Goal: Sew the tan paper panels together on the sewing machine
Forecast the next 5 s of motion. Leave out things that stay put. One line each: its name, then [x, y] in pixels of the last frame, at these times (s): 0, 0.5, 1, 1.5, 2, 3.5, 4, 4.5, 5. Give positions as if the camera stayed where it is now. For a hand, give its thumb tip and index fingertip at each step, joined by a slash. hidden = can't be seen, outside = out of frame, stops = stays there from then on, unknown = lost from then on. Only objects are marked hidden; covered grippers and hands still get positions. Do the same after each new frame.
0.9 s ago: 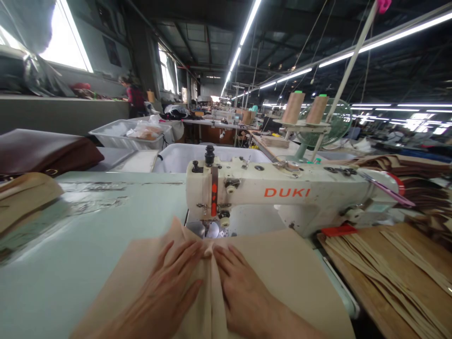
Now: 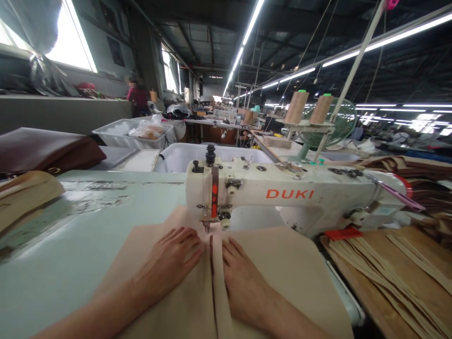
tan panel with a narrow slot: [161, 281] [151, 298] [149, 300] [164, 267] [151, 280] [156, 263] [156, 262] [156, 279] outside
tan panel with zipper edge: [282, 281] [280, 293] [278, 290] [273, 284] [278, 275] [276, 263] [278, 260] [279, 276] [286, 295]
left hand: [202, 247]/[201, 244] [198, 280]/[204, 243] [197, 280]/[209, 248] [193, 281]/[205, 252] [198, 279]/[211, 247] [199, 273]/[208, 243] [197, 269]/[213, 240] [199, 270]/[210, 241] outside
right hand: [220, 280]/[201, 257] [215, 281]/[204, 258] [217, 279]/[204, 259] [210, 265]/[210, 251] [215, 254]/[206, 241] [216, 248]/[204, 238] [217, 247]/[205, 237] [218, 247]/[207, 234] outside

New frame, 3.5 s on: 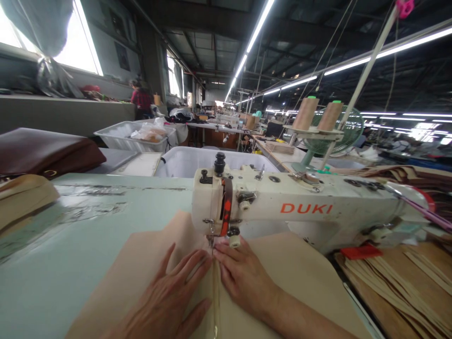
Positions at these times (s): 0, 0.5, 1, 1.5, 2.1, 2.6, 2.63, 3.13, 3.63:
tan panel with a narrow slot: [155, 287] [157, 286] [156, 305] outside outside outside outside outside outside
tan panel with zipper edge: [291, 287] [293, 284] [296, 304] [306, 332] [299, 330] [306, 336] outside outside [305, 319]
left hand: [203, 296]/[214, 262] [201, 293]/[220, 259] [203, 293]/[216, 258] outside unknown
right hand: [222, 266]/[209, 254] [223, 265]/[210, 253] [224, 266]/[212, 250] outside outside outside outside outside outside

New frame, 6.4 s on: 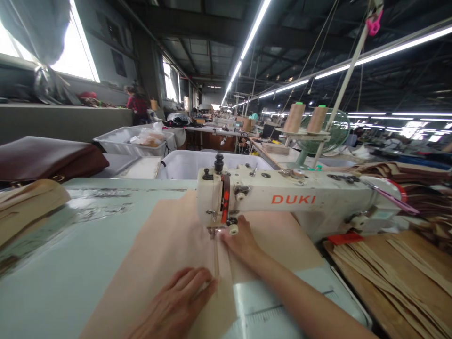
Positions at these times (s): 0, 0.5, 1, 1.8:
tan panel with a narrow slot: [168, 268] [170, 249] [171, 245] [173, 233]
tan panel with zipper edge: hidden [270, 238] [264, 232] [263, 230]
left hand: [215, 334]/[232, 283] [215, 309]/[225, 259] [207, 300]/[223, 257] [212, 285]/[221, 243]

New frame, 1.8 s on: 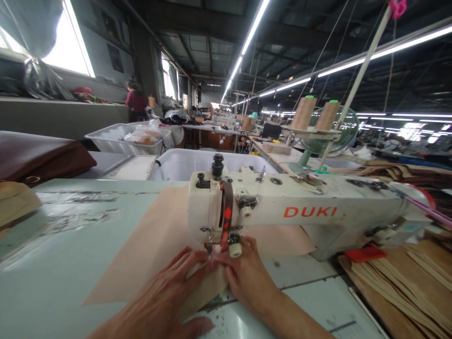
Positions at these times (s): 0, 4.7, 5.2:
tan panel with a narrow slot: [161, 250] [255, 244] [255, 244]
left hand: [208, 319]/[220, 263] [200, 260]/[211, 258] [201, 262]/[208, 262]

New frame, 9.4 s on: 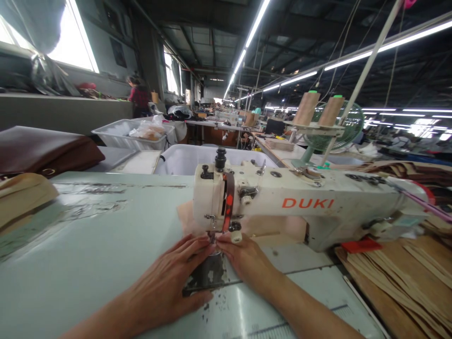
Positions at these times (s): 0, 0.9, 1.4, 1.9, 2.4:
tan panel with a narrow slot: [244, 228] [244, 231] [278, 331] outside outside
left hand: [205, 294]/[216, 248] [202, 304]/[211, 265] unknown
right hand: [222, 250]/[213, 246] [254, 249]/[250, 235] outside outside outside

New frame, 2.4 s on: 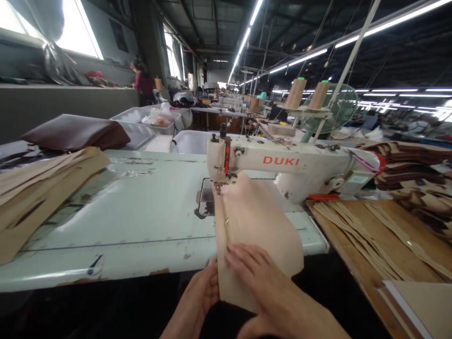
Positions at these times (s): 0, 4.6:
tan panel with a narrow slot: [256, 235] [249, 204]
left hand: [218, 257]/[232, 264] [212, 221]/[221, 216]
right hand: [234, 296]/[224, 257] [224, 206]/[215, 201]

